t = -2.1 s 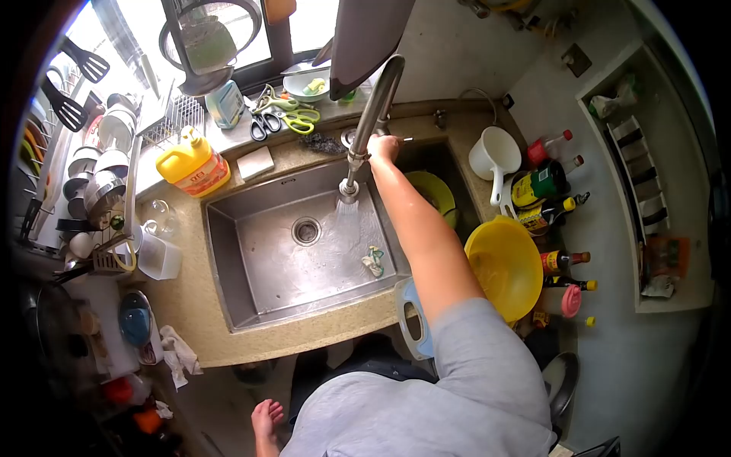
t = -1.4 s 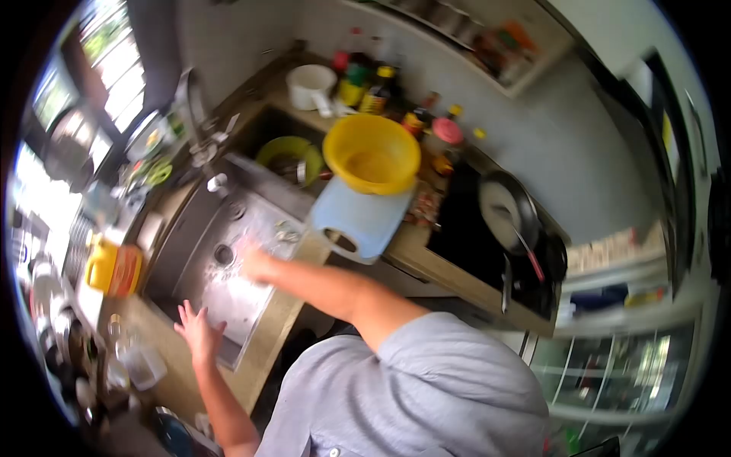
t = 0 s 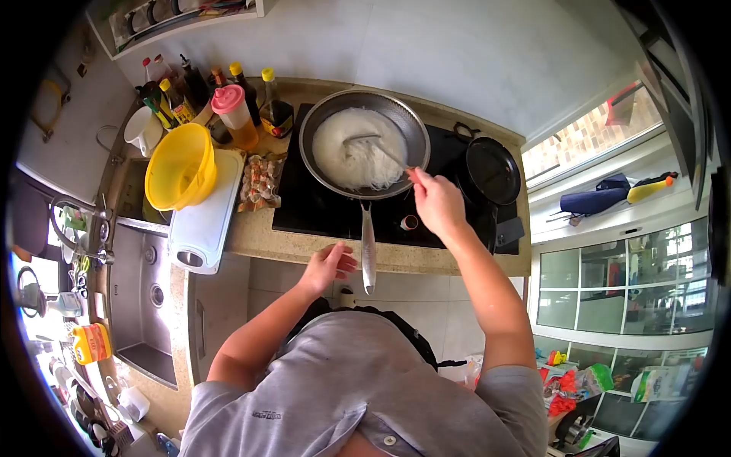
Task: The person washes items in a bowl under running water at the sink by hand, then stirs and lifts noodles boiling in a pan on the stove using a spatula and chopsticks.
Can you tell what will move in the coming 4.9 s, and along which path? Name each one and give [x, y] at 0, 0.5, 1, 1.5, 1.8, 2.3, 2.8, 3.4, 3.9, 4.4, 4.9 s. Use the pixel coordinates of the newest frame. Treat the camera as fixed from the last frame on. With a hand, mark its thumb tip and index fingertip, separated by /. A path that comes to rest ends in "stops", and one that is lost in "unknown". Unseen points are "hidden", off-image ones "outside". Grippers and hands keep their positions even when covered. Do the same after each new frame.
metal spatula with pink handle: [388, 153] [401, 189] [389, 146] [415, 128] [402, 169] [395, 166] [420, 140] [419, 175] [385, 162] [399, 165] [391, 133]
white noodles: [359, 150] [346, 145] [347, 139] [358, 150] [347, 153] [350, 148] [355, 146] [345, 151] [341, 147] [347, 148] [349, 147]
left hand: [343, 244]/[351, 252] [398, 244]/[396, 254] [408, 241]/[404, 250] [407, 240]/[403, 249] [407, 240]/[404, 250] [382, 247]/[382, 256] [273, 266]/[283, 272] [246, 314]/[253, 318] [247, 319]/[255, 323] [248, 314]/[255, 319] [243, 302]/[250, 307]
right hand: [419, 187]/[418, 173] [446, 221]/[440, 202] [412, 177]/[412, 163] [447, 146]/[445, 152] [432, 173]/[428, 186] [434, 182]/[424, 196] [456, 164]/[454, 171] [465, 191]/[460, 179] [413, 161]/[412, 176] [438, 178]/[431, 193] [428, 151]/[429, 145]

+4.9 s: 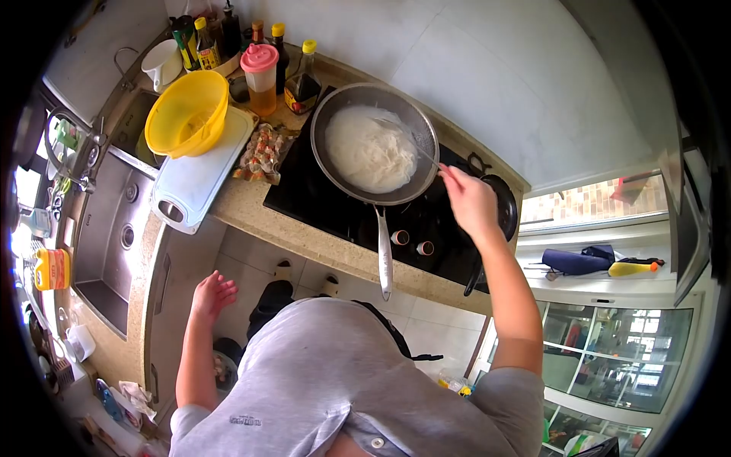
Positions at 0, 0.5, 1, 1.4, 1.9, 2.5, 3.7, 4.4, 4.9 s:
metal spatula with pink handle: [419, 150] [398, 158] [404, 156] [398, 172] [404, 164] [426, 180] [406, 180] [436, 161] [394, 132]
white noodles: [372, 150] [367, 154] [370, 148] [370, 154] [360, 144] [377, 145] [370, 146] [371, 143] [357, 146]
left hand: [214, 272]/[220, 279] [215, 275]/[221, 283] [218, 278]/[224, 285] [219, 281]/[225, 288] [216, 281]/[222, 287] [218, 277]/[223, 285] [220, 280]/[226, 288] [229, 261]/[236, 268] [221, 265]/[228, 272]
right hand: [449, 180]/[451, 173] [437, 187]/[441, 180] [433, 179]/[437, 176] [445, 195]/[443, 191] [432, 177]/[424, 190] [463, 215]/[451, 225] [436, 205]/[429, 220] [471, 187]/[472, 201] [448, 154]/[433, 140]

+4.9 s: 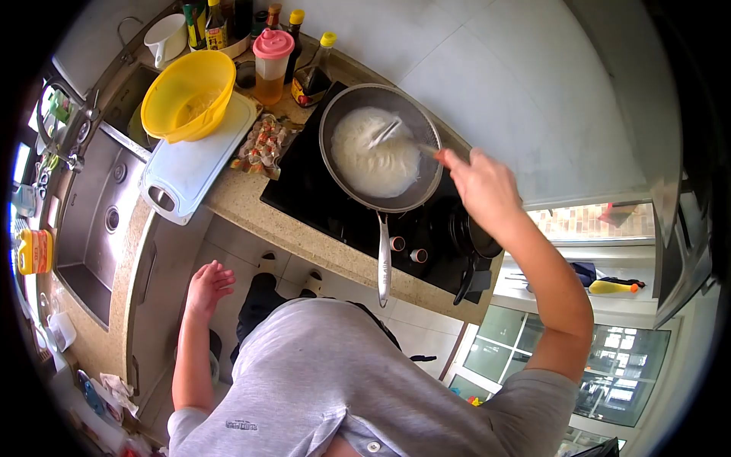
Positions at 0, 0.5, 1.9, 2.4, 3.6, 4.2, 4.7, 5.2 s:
metal spatula with pink handle: [415, 144] [411, 152] [407, 196] [427, 205] [410, 175] [392, 139] [390, 137] [386, 140]
left hand: [214, 262]/[221, 269] [224, 252]/[230, 260] [219, 288]/[225, 294] [226, 284]/[231, 292] [236, 277]/[240, 284] [227, 278]/[232, 285] stops
right hand: [465, 173]/[453, 157] [454, 194]/[448, 175] [444, 227]/[431, 235] [461, 246]/[449, 251] [457, 221]/[453, 197] [428, 184]/[428, 163] [426, 182]/[426, 161] [425, 187]/[427, 167]

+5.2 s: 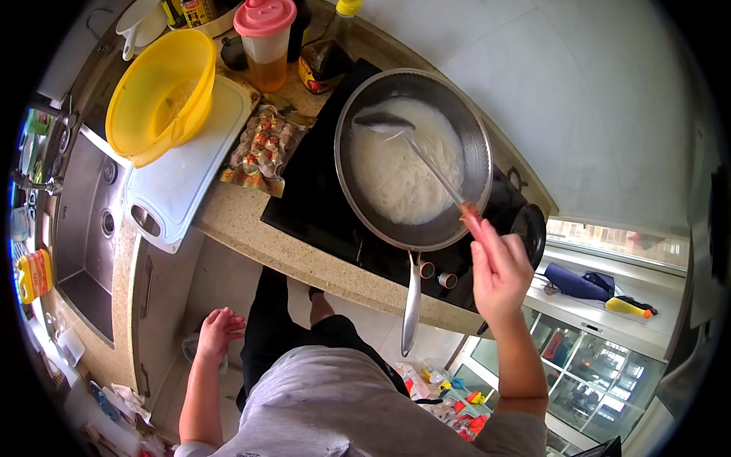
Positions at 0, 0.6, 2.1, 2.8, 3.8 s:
metal spatula with pink handle: [434, 169] [491, 245] [471, 233] [505, 247] [451, 243]
white noodles: [407, 168] [420, 183] [421, 161] [411, 163] [411, 163]
left hand: [226, 308]/[232, 314] [225, 305]/[231, 311] [214, 303]/[222, 309] [369, 312]/[363, 312] [133, 149]/[149, 144]
right hand: [480, 245]/[489, 222] [533, 298]/[540, 280] [495, 276]/[484, 275] [537, 273]/[532, 278] [472, 284]/[474, 278]

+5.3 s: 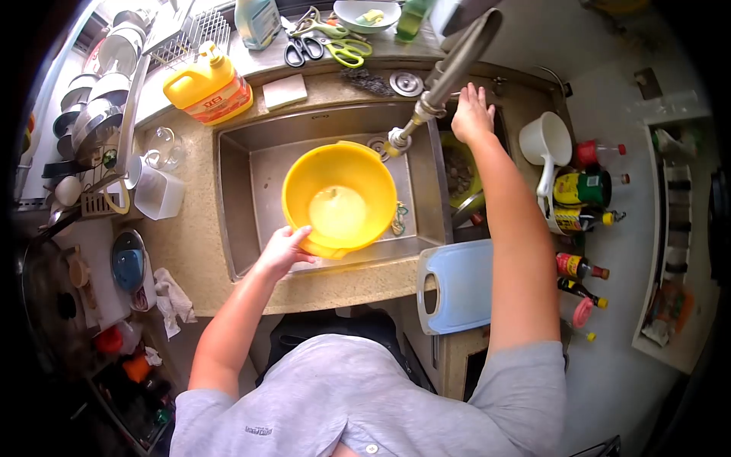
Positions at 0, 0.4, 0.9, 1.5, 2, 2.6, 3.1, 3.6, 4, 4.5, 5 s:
yellow plastic bowl: [339, 200] [359, 194] [341, 188] [343, 190] [351, 195] [343, 200] [335, 198] [319, 198] [304, 197] [270, 180] [322, 200]
steel faucet spout with spray head: [443, 86] [448, 88] [443, 89] [442, 92] [434, 99] stops
left hand: [309, 226]/[314, 231] [331, 215]/[337, 222] [315, 219]/[319, 218] [316, 219]/[318, 216] [321, 225]/[324, 222] [315, 229]/[316, 225] [309, 230]/[311, 225] [293, 234]/[292, 226] [276, 242]/[272, 228] [249, 226]/[240, 233] [284, 228]/[277, 231]
right hand: [465, 112]/[467, 90] [395, 162]/[404, 129] [369, 149]/[382, 134] [381, 135]/[392, 124] [355, 189]/[362, 172] [348, 215]/[349, 202] [328, 214]/[328, 202] [318, 217]/[323, 206] [277, 211]/[282, 200] [343, 197]/[346, 195] [310, 213]/[310, 206]

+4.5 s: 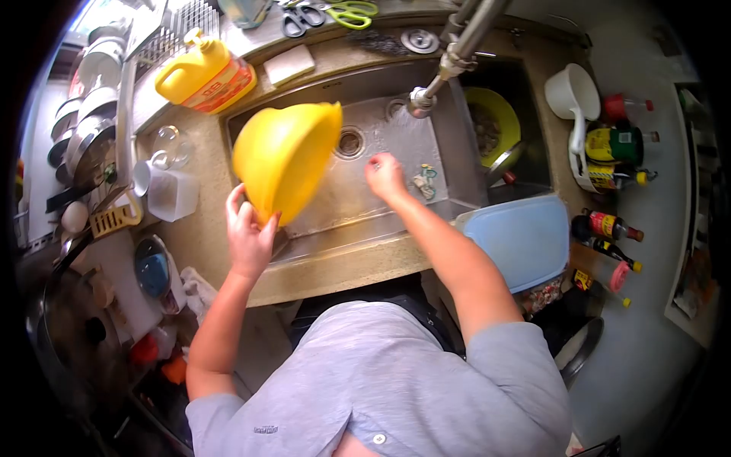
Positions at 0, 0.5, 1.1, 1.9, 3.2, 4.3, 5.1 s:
yellow plastic bowl: [286, 160] [346, 173] [377, 157] [403, 171] [338, 161] [410, 161] [410, 161]
white noodles: hidden hidden hidden hidden hidden [592, 369] [578, 389]
left hand: [271, 212]/[261, 221] [309, 208]/[301, 213] [340, 190]/[337, 188] [359, 192]/[365, 187] [314, 187]/[309, 191] [329, 192]/[323, 189] [450, 279]/[443, 272]
right hand: [368, 166]/[370, 164] [335, 187]/[334, 180] [369, 180]/[371, 176] [384, 119]/[383, 119] [441, 115]/[442, 114] [530, 296]/[535, 299] [570, 400]/[562, 406]

